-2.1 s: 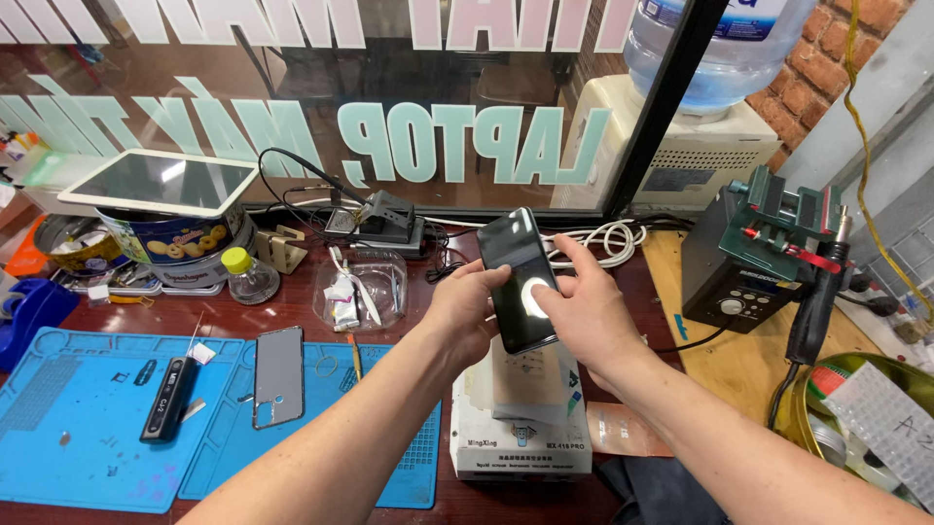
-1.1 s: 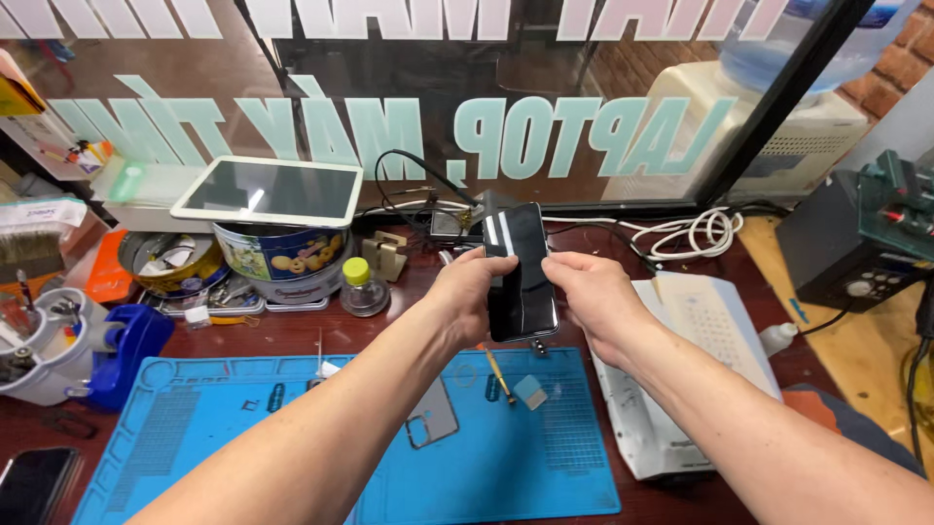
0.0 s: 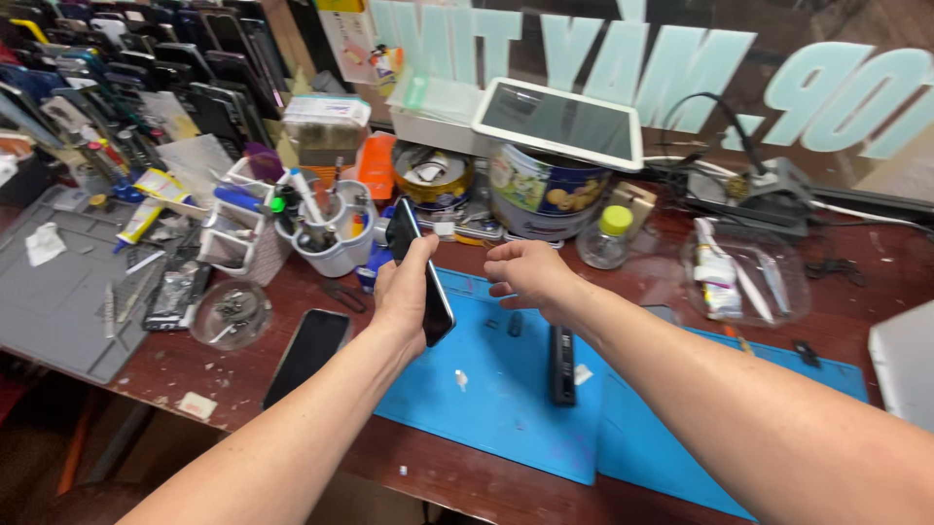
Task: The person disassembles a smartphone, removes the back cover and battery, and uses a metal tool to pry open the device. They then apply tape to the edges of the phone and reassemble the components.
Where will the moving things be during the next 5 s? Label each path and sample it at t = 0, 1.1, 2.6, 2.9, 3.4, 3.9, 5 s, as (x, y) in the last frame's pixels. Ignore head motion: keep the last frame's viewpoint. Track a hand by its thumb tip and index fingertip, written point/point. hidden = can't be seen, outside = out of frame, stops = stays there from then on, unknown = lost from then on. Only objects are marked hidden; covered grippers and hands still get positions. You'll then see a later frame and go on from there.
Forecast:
black smartphone: (420, 273) (375, 256) (423, 215) (417, 225) (422, 244) (421, 228) (435, 230)
blue tape dispenser: (378, 260) (413, 212) (424, 277) (428, 271) (420, 275) (414, 257) (404, 267)
left hand: (432, 236)/(428, 260) (378, 229)/(395, 240) (429, 186)/(437, 204) (422, 201)/(429, 216) (433, 215)/(437, 233) (432, 202)/(430, 220) (451, 212)/(452, 224)
right hand: (487, 266)/(488, 260) (427, 241)/(442, 197) (454, 286)/(456, 299) (452, 284)/(451, 287) (455, 286)/(453, 291) (454, 285)/(457, 295) (463, 311)/(457, 317)

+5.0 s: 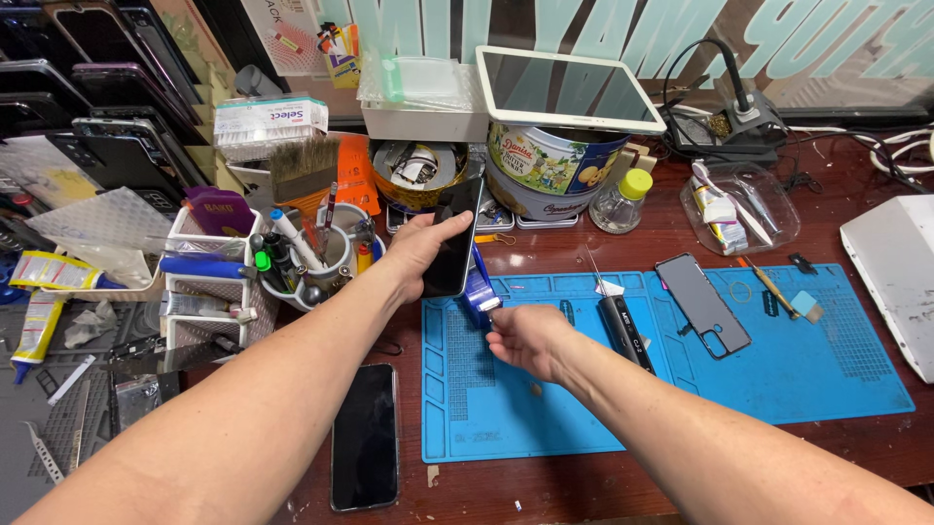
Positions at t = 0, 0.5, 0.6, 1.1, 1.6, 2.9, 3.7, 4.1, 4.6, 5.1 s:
black smartphone: (452, 238) (452, 237) (459, 245) (501, 268) (483, 238) (499, 227) (477, 286) (405, 224) (484, 223) (685, 215)
blue tape dispenser: (480, 289) (480, 289) (480, 289) (480, 289) (480, 289) (480, 289) (480, 289) (464, 276) (513, 287) (803, 218)
strip of clear tape: hidden (510, 282) (519, 260) hidden hidden hidden hidden hidden hidden hidden
left hand: (470, 214)/(467, 226) (449, 204)/(464, 237) (449, 218)/(467, 239) (494, 296)/(518, 274) (451, 195)/(467, 200) (478, 165)/(499, 178) (467, 275)/(479, 265) (397, 224)/(406, 215) (474, 219)/(492, 211) (690, 202)/(697, 203)
right hand: (495, 314)/(489, 322) (524, 283)/(523, 284) (539, 250)/(534, 249) (587, 145)/(559, 151) (560, 216)/(552, 219) (534, 220)/(537, 216) (487, 230)/(472, 192) (464, 296)/(494, 260) (506, 303)/(525, 275) (777, 252)/(807, 232)

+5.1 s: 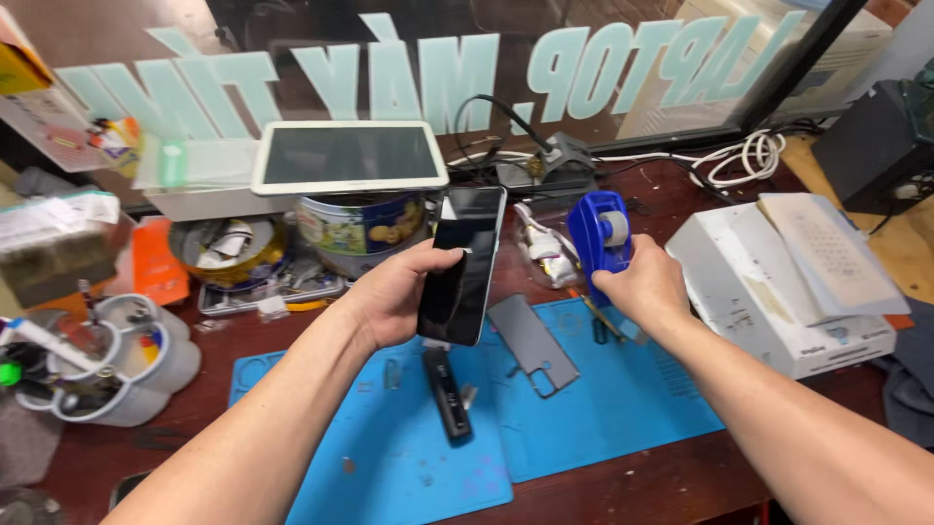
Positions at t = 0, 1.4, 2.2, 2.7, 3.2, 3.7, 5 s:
black smartphone: (463, 265) (596, 234) (600, 246) (614, 248) (594, 260) (583, 265) (620, 249)
blue tape dispenser: (601, 244) (622, 223) (613, 231) (630, 225) stops
left hand: (460, 253)/(476, 251) (592, 210)/(604, 239) (594, 218)/(602, 246) (608, 221)/(617, 253) (589, 232)/(596, 261) (577, 237)/(588, 269) (612, 215)/(626, 244)
right hand: (601, 276)/(628, 251) (617, 251)/(632, 232) (620, 244)/(613, 255) (634, 244)/(622, 254) (627, 296)/(608, 262) (625, 286)/(620, 274) (615, 243)/(610, 259)

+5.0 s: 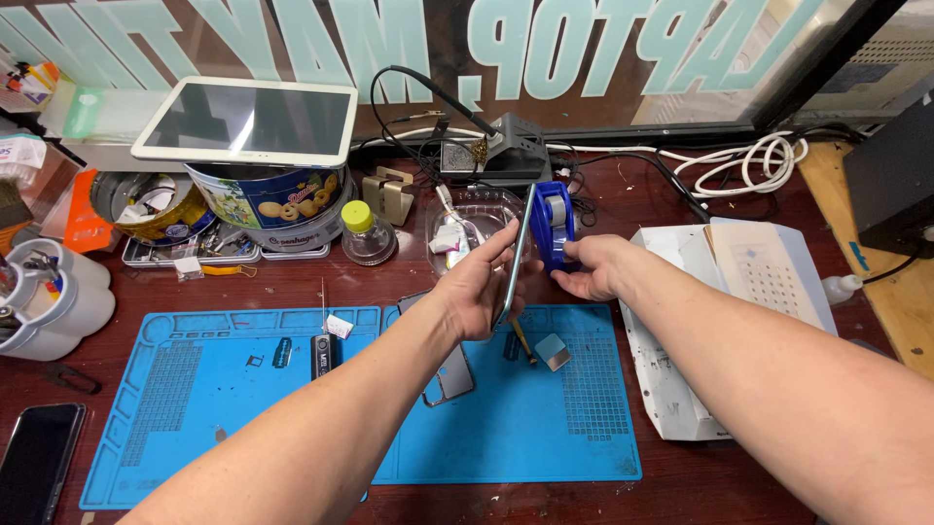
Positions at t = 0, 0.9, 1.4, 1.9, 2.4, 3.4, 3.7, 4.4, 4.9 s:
black smartphone: (517, 258) (519, 265) (518, 265) (525, 274) (525, 269) (559, 277) (566, 280) (579, 282) (584, 294)
left hand: (513, 218)/(527, 254) (516, 225)/(531, 260) (516, 225)/(530, 260) (523, 235)/(520, 278) (521, 228)/(533, 270) (561, 228)/(568, 276) (570, 232)/(573, 286) (589, 239)/(611, 279) (593, 243)/(618, 288)
right hand: (566, 244)/(558, 260) (562, 249)/(566, 257) (572, 240)/(575, 245) (575, 254)/(581, 253) (575, 272)/(591, 255) (598, 240)/(585, 184) (608, 240)/(600, 188) (612, 245)/(613, 197) (622, 242)/(604, 196)

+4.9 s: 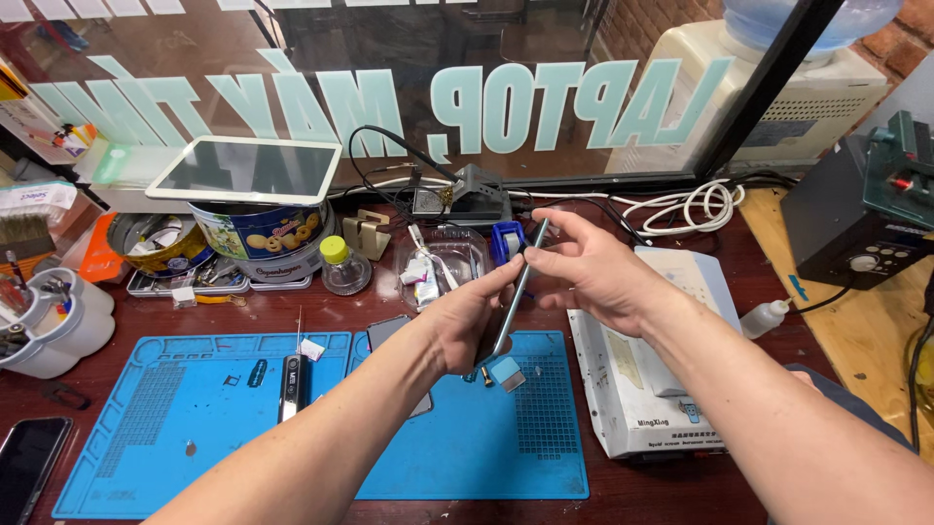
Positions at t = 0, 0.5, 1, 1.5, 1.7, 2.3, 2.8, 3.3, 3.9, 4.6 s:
black smartphone: (512, 295) (480, 303) (404, 281) (382, 285) (389, 253) (345, 340) (337, 314) (199, 324) (119, 335) (114, 329)
left hand: (516, 251)/(545, 292) (489, 270)/(504, 288) (380, 297)/(382, 281) (358, 279)/(326, 230) (363, 252)/(360, 261) (362, 312)/(371, 332) (350, 280)/(359, 303) (204, 288)/(224, 309) (107, 309)/(154, 329) (101, 301)/(152, 323)
right hand: (530, 246)/(529, 215) (499, 267)/(490, 277) (432, 293)/(451, 245) (428, 287)/(431, 275) (423, 282)/(426, 274) (450, 335)/(451, 334) (385, 302)/(379, 318) (254, 432)/(264, 415) (243, 435)/(239, 427) (236, 422)/(232, 419)

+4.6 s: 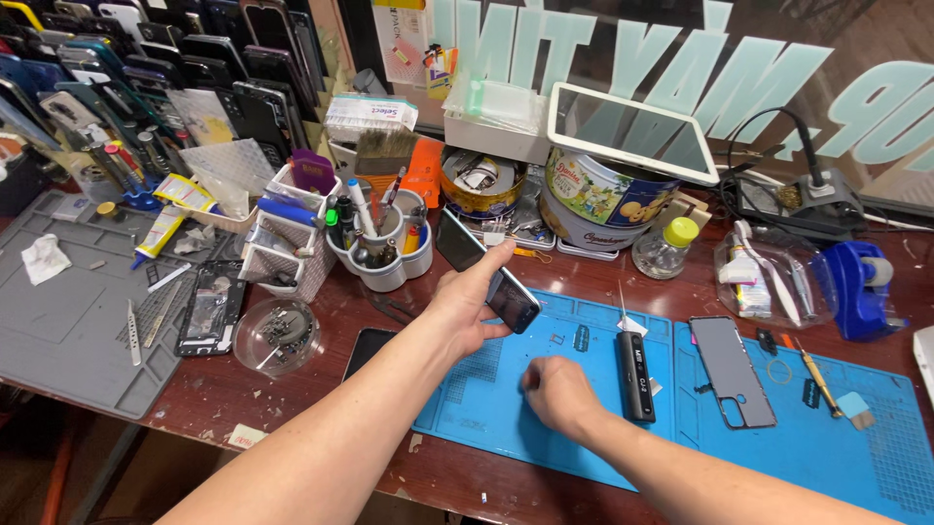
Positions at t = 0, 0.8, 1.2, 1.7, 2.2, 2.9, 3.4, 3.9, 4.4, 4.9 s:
black smartphone: (487, 270) (634, 276) (686, 290) (705, 286) (757, 297) (719, 319) (743, 304) (711, 265) (415, 197) (256, 221)
small SIM ejector pin: hidden (725, 298) (774, 320) (849, 333) hidden hidden hidden (863, 451) hidden hidden
left hand: (509, 244)/(501, 270) (680, 250)/(651, 271) (743, 273)/(704, 291) (777, 298)/(678, 279) (822, 328)/(717, 283) (772, 314)/(724, 322) (794, 299)/(747, 311) (756, 249)/(711, 291) (390, 208)/(389, 218) (165, 332)/(153, 348)
right hand: (536, 385)/(528, 380) (709, 285)/(701, 283) (757, 320)/(753, 311) (828, 330)/(810, 317) (799, 362)/(792, 372) (787, 417)/(787, 422) (796, 376)/(801, 388) (699, 297)/(670, 287) (405, 211)/(383, 222) (248, 235)/(242, 254)

